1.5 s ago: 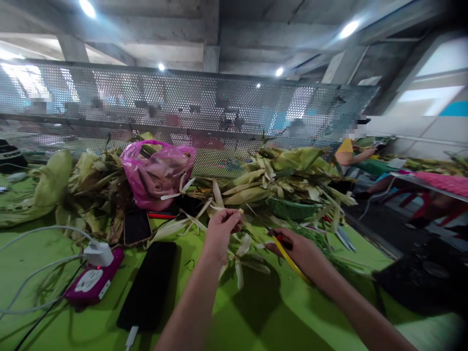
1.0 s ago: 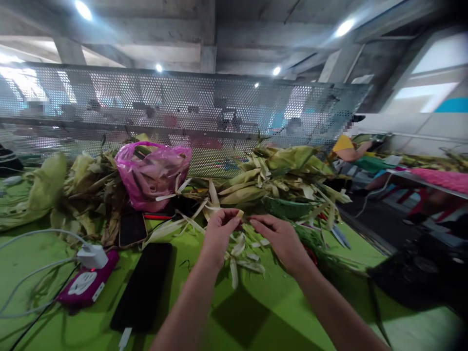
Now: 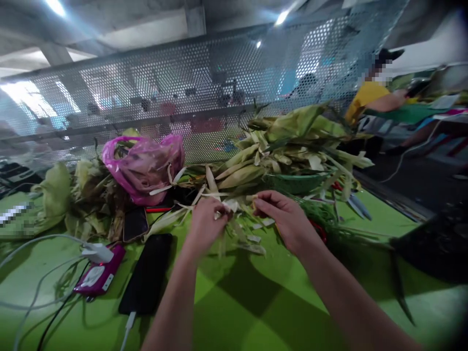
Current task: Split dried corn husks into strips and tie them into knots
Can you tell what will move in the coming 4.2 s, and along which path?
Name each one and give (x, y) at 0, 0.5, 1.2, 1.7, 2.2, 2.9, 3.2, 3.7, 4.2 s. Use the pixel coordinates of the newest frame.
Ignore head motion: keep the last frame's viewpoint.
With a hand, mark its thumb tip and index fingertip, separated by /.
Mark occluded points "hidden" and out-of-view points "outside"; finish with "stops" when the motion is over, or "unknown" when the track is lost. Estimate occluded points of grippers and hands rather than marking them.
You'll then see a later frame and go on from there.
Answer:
bunch of pale corn husk strips: (227, 216) (241, 205) (237, 204) (246, 209) (231, 200) (220, 227) (233, 224) (235, 222) (238, 222)
small folded corn husk piece: (252, 199) hidden hidden hidden (250, 200) (249, 203) (245, 203) stops
left hand: (230, 215)/(232, 217) (239, 206)/(235, 189) (239, 206)/(239, 200) (249, 212)/(246, 205) (232, 203)/(229, 198) (242, 207)/(241, 209) stops
right hand: (255, 200)/(254, 199) (245, 212)/(242, 213) (249, 212)/(246, 213) (254, 204)/(248, 204) (257, 201)/(254, 198) (253, 202)/(253, 201) (251, 204)/(250, 203) (247, 205)/(247, 207) (251, 207)/(249, 205)

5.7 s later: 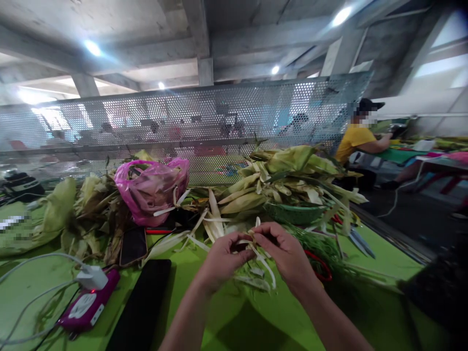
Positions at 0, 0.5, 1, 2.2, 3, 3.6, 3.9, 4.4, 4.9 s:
bunch of pale corn husk strips: (253, 245) (251, 240) (252, 239) (249, 241) (239, 239) (225, 229) (189, 219) (197, 220) (221, 233)
left hand: (260, 251)/(258, 240) (257, 242)/(252, 239) (258, 242)/(254, 241) (252, 240)/(250, 243) (239, 231)/(237, 234) (223, 225)/(219, 225) (185, 214)/(183, 214) (192, 214)/(190, 215) (217, 221)/(216, 226)
right hand: (256, 233)/(254, 233) (254, 234)/(254, 239) (256, 239)/(256, 243) (253, 237)/(254, 239) (243, 239)/(246, 243) (231, 248)/(233, 248) (244, 246)/(243, 246) (236, 245)/(232, 238) (229, 257)/(230, 258)

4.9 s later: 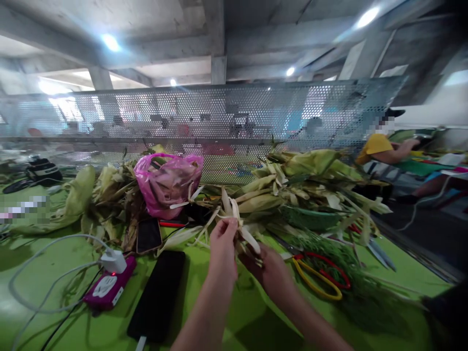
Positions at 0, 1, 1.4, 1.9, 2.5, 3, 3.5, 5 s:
red and yellow handled scissors: (309, 266) (313, 273) (304, 272) (306, 282) stops
bunch of pale corn husk strips: (240, 231) (242, 226) (238, 223) (240, 224) (236, 223) (258, 232) (250, 230) (269, 241)
tangle of green twine: (333, 258) (333, 258) (333, 258) (333, 258) (355, 290) (335, 266) (328, 279) (324, 271)
left hand: (238, 219)/(236, 223) (244, 223)/(244, 228) (240, 220)/(239, 223) (240, 221)/(239, 223) (238, 220)/(235, 223) (258, 228)/(259, 231) (250, 224)/(250, 225) (271, 238)/(270, 243)
right hand: (247, 255)/(248, 257) (304, 251)/(299, 248) (312, 278)/(301, 263) (337, 260)/(333, 257) (327, 248)/(325, 250) (310, 225)/(312, 221) (310, 260)/(293, 247) (297, 216)/(292, 214)

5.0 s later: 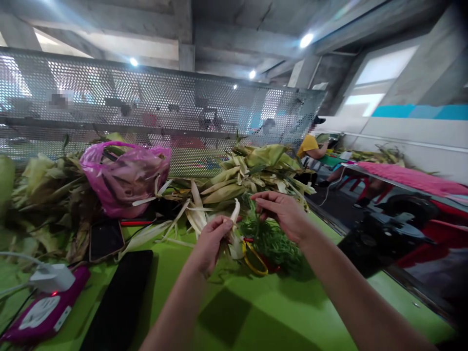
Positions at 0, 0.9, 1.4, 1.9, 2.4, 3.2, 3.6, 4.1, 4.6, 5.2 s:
bunch of pale corn husk strips: (233, 224) (212, 219) (214, 217) (207, 213) (215, 214) (225, 219) (227, 221) (235, 236) (221, 218) (229, 233)
tangle of green twine: (273, 241) (291, 227) stops
left hand: (235, 221)/(234, 226) (212, 208)/(214, 216) (215, 210)/(214, 216) (209, 207)/(210, 211) (214, 210)/(214, 215) (226, 218)/(224, 223) (228, 220)/(224, 227) (232, 238)/(233, 241) (220, 219)/(218, 223) (225, 234)/(228, 236)
right hand: (256, 200)/(252, 198) (229, 220)/(221, 211) (222, 219)/(218, 218) (234, 213)/(232, 216) (230, 218)/(228, 220) (229, 217)/(227, 221) (230, 216)/(230, 221) (238, 224)/(239, 227) (228, 227)/(225, 232) (234, 222)/(237, 225)

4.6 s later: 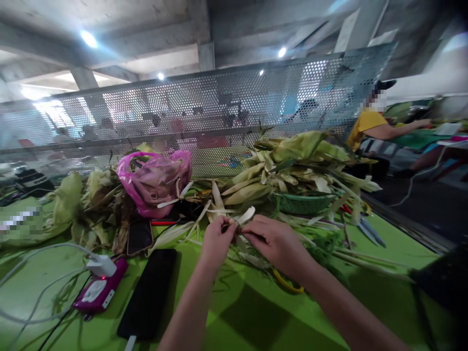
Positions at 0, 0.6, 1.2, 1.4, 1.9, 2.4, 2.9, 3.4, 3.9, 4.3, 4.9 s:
bunch of pale corn husk strips: (240, 223) (249, 240) (255, 256) (240, 227) (240, 236) (237, 224) (246, 243) (238, 224) (241, 221) (249, 217) (245, 228)
left hand: (238, 224)/(236, 228) (244, 241)/(248, 244) (248, 252)/(251, 255) (241, 229)/(238, 230) (235, 236)/(241, 241) (238, 224)/(232, 226) (246, 246)/(247, 250) (238, 225)/(236, 227) (236, 229)/(243, 223) (243, 232)/(253, 216) (237, 230)/(249, 219)
right hand: (247, 234)/(243, 238) (254, 228)/(258, 232) (250, 233)/(250, 235) (247, 228)/(248, 230) (246, 233)/(243, 238) (247, 228)/(244, 229) (250, 234)/(249, 238) (245, 231)/(239, 231) (245, 223)/(240, 223) (251, 221)/(250, 222) (249, 227)/(249, 231)

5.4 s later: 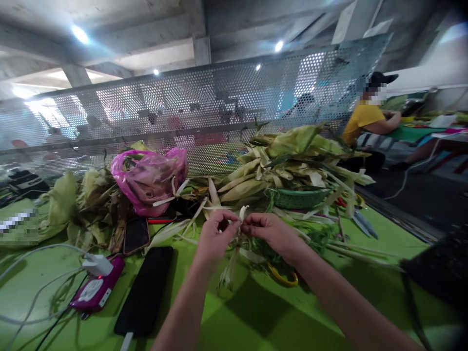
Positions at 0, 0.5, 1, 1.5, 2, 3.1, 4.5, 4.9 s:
left hand: (238, 222)/(238, 221) (235, 223)/(237, 223) (238, 231)/(245, 233) (242, 223)/(245, 225) (239, 224)/(242, 223) (231, 226)/(240, 220) (231, 218)/(230, 220) (232, 217)/(230, 220)
right hand: (240, 227)/(243, 232) (245, 228)/(246, 232) (241, 226)/(240, 231) (246, 225)/(241, 221) (243, 229)/(240, 224) (243, 221)/(239, 219) (253, 225)/(252, 225) (250, 221)/(249, 222)

